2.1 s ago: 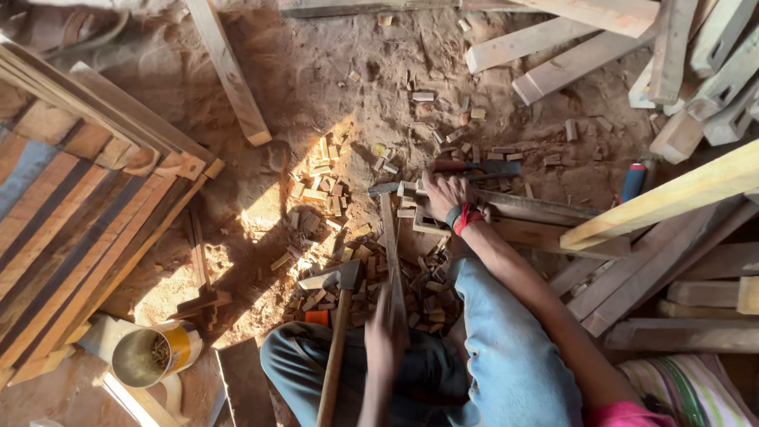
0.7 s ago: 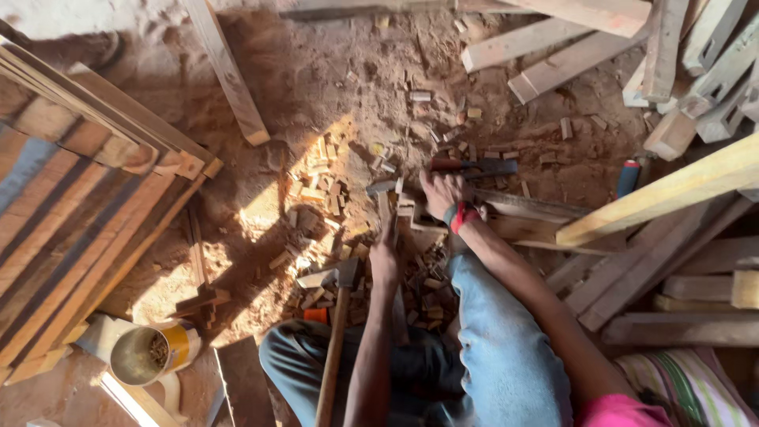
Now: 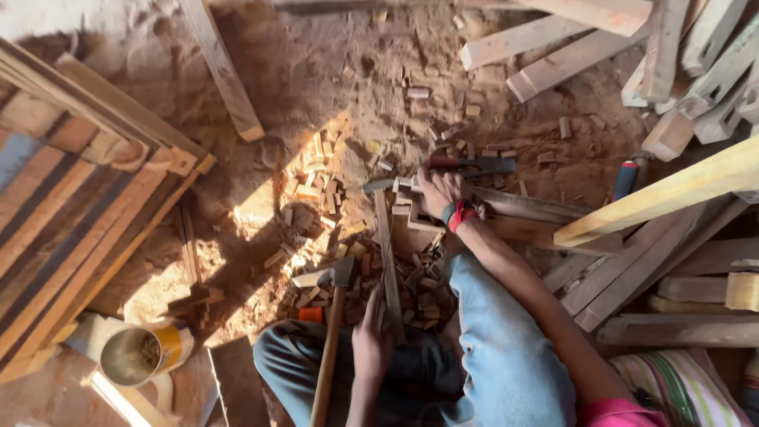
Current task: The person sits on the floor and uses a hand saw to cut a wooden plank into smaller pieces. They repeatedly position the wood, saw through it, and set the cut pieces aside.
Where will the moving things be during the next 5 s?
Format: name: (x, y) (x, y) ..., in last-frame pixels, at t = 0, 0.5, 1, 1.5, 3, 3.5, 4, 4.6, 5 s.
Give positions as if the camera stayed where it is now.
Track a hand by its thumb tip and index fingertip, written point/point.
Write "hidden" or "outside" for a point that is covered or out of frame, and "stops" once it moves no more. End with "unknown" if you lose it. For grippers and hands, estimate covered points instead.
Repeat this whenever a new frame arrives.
hand saw: (389, 243) (389, 245) (391, 243) (389, 243) (395, 194) (383, 221) (379, 215) (367, 206) (349, 200)
wooden plank with tenon ends: (504, 203) (503, 202) (503, 202) (503, 202) (503, 200) (504, 200) (508, 191) (553, 53) (492, 169)
left hand: (390, 305)/(379, 277) (390, 303)/(381, 275) (392, 305)/(378, 277) (393, 308)/(381, 280) (391, 263)/(385, 229) (394, 291)/(372, 258) (387, 283)/(370, 259) (383, 280)/(366, 258) (377, 285)/(356, 264)
right hand: (429, 193)/(421, 164) (428, 196)/(422, 165) (428, 195)/(420, 163) (429, 198)/(421, 165) (429, 194)/(415, 161) (420, 177)/(428, 158) (502, 174)/(514, 174) (533, 85)/(604, 37) (496, 161)/(472, 141)

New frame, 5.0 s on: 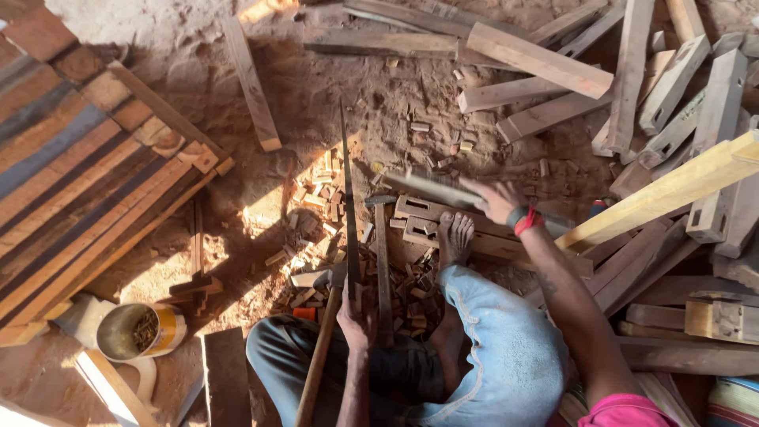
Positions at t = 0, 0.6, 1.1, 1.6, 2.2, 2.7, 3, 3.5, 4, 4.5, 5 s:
hand saw: (350, 213) (363, 217) (366, 215) (369, 214) (366, 218) (388, 235) (399, 246) (401, 229) (397, 226) (391, 283) (391, 278)
wooden plank with tenon ends: (480, 202) (489, 220) (489, 213) (490, 213) (491, 223) (494, 225) (491, 225) stops
left hand: (368, 296)/(350, 274) (371, 300)/(357, 275) (372, 299)/(359, 275) (374, 302)/(361, 278) (374, 304)/(360, 280) (391, 318)/(380, 279) (399, 309)/(388, 275) (397, 279)/(389, 247) (396, 282)/(387, 248) (387, 352)/(380, 317) (389, 344)/(380, 308)
right hand: (485, 195)/(464, 175) (479, 228)/(466, 213) (476, 216)/(463, 197) (486, 212)/(472, 196) (481, 223)/(469, 206) (462, 212)/(453, 189) (423, 209)/(412, 186) (421, 207)/(406, 191) (424, 209)/(405, 192) (425, 203)/(408, 189) (416, 203)/(408, 187)

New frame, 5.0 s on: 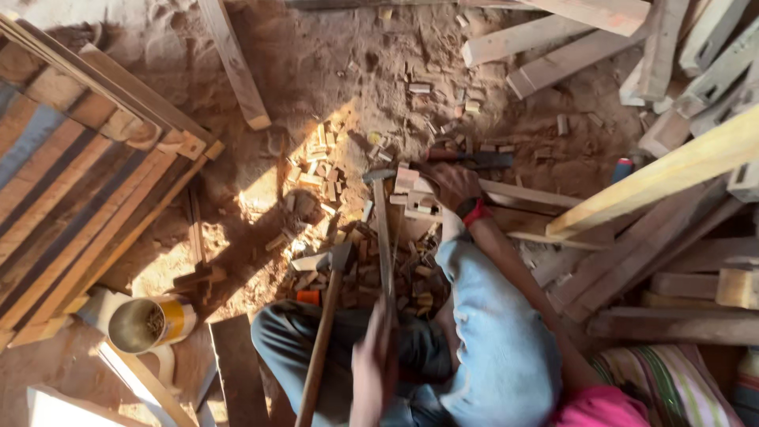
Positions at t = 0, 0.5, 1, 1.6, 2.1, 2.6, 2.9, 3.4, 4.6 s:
hand saw: (393, 259) (400, 190) (386, 276) (391, 246) (406, 170) (404, 177) (385, 281) (401, 200) (406, 169)
left hand: (394, 324)/(383, 290) (402, 247)/(390, 213) (385, 347)/(375, 314) (387, 324)/(375, 290) (397, 230)/(395, 195) (404, 229)/(395, 198) (382, 355)/(374, 321) (399, 264)/(390, 228) (408, 222)/(399, 196)
right hand: (420, 173)/(412, 157) (419, 174)/(420, 156) (423, 178)/(426, 169) (417, 185)/(428, 161) (422, 177)/(431, 161) (423, 177)/(431, 163) stops

